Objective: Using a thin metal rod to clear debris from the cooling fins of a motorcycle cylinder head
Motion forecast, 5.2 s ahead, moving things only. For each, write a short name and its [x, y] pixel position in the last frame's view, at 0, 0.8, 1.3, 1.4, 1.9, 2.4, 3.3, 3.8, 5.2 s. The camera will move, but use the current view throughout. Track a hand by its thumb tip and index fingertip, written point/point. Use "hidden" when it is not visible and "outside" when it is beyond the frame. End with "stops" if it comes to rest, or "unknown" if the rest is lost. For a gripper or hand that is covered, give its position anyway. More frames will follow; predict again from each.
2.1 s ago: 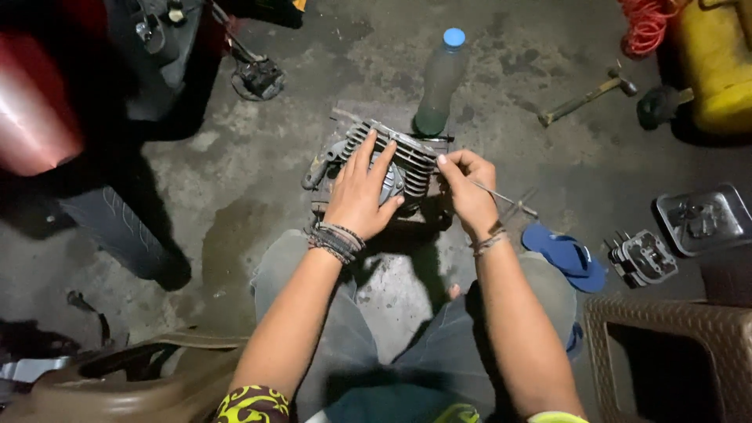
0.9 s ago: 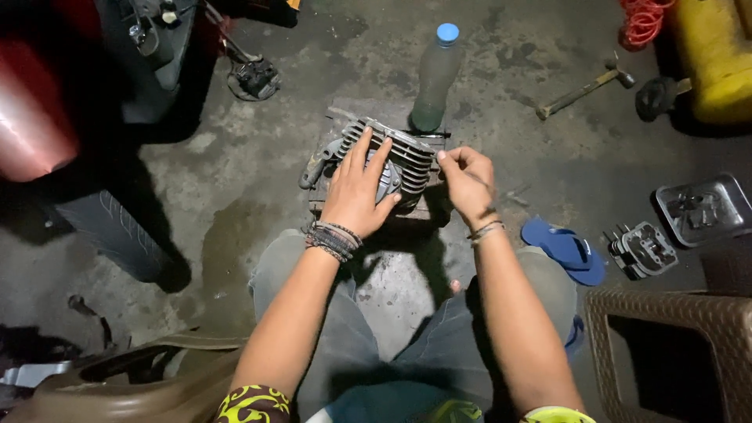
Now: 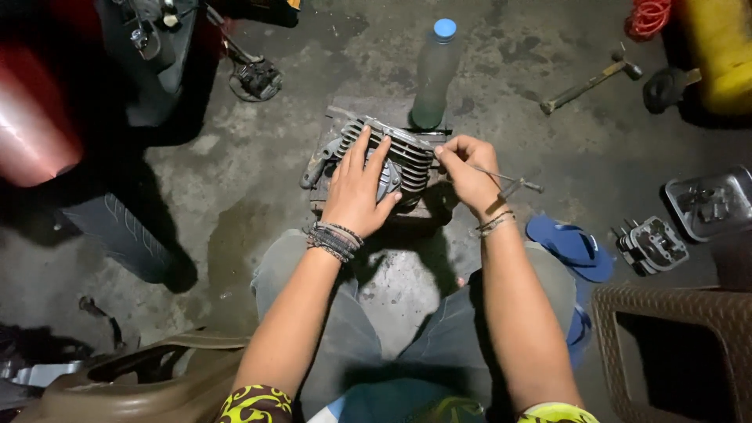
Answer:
right hand: [441, 152]/[440, 159] [447, 151]/[448, 161] [445, 152]/[446, 161] [449, 157]/[453, 166] [456, 162]/[463, 172] [459, 157]/[458, 170] [450, 146]/[445, 157] [452, 143]/[435, 164] [451, 150]/[442, 167]

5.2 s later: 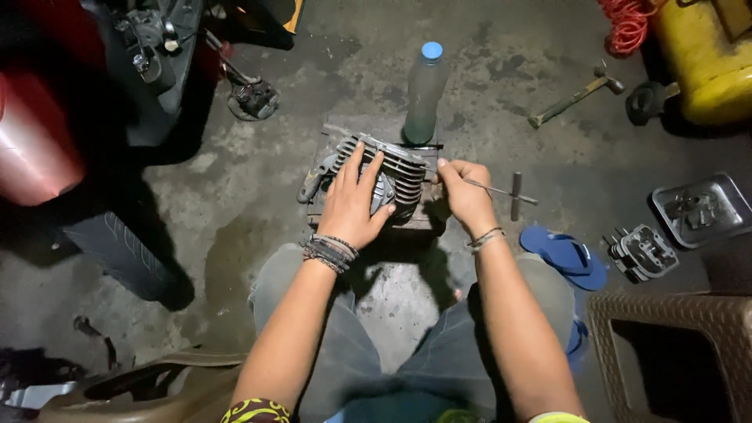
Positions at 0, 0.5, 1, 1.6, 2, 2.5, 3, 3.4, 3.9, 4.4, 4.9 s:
thin metal T-handle rod: [486, 188] [480, 192] [473, 202] [474, 198] [478, 193] [482, 195] [470, 194] [471, 188] [485, 184] [476, 188] [478, 188]

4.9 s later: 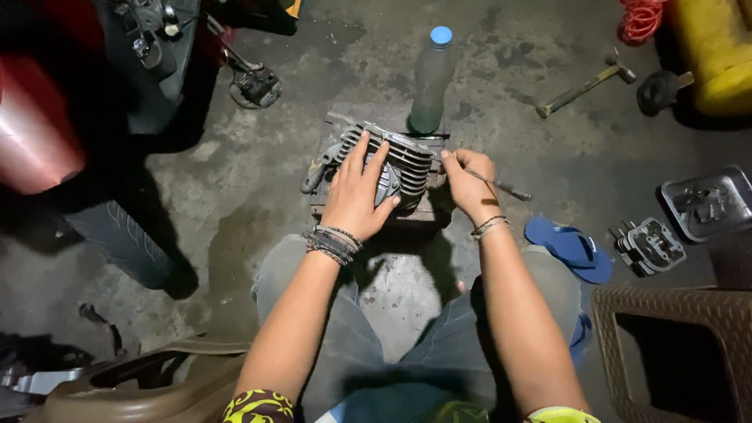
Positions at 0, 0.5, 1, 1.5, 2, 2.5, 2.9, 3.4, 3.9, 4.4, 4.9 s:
right hand: [449, 154]/[448, 174] [452, 155]/[453, 178] [457, 161]/[457, 178] [446, 148]/[437, 167] [441, 150]/[434, 167] [448, 154]/[448, 172] [445, 156]/[444, 173] [449, 153]/[451, 174] [441, 154]/[438, 170] [441, 157]/[440, 173] [443, 152]/[433, 167]

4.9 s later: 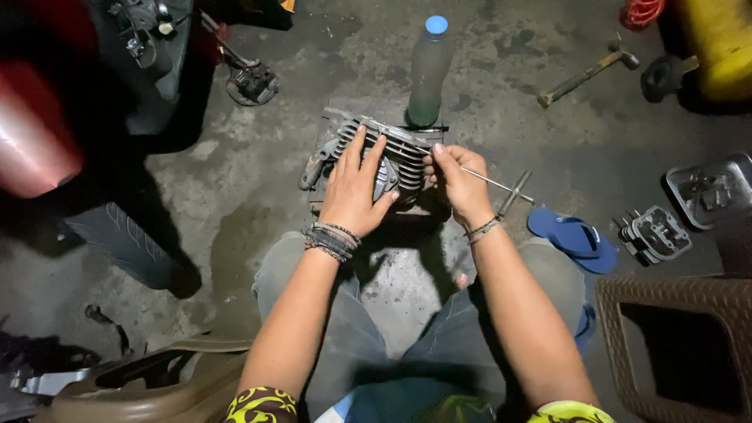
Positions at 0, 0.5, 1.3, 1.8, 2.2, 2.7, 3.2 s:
right hand: [438, 145]/[429, 161] [443, 145]/[437, 161] [442, 149]/[440, 161] [446, 148]/[447, 165] [436, 146]/[435, 165] [442, 144]/[440, 160] [453, 155]/[465, 169]

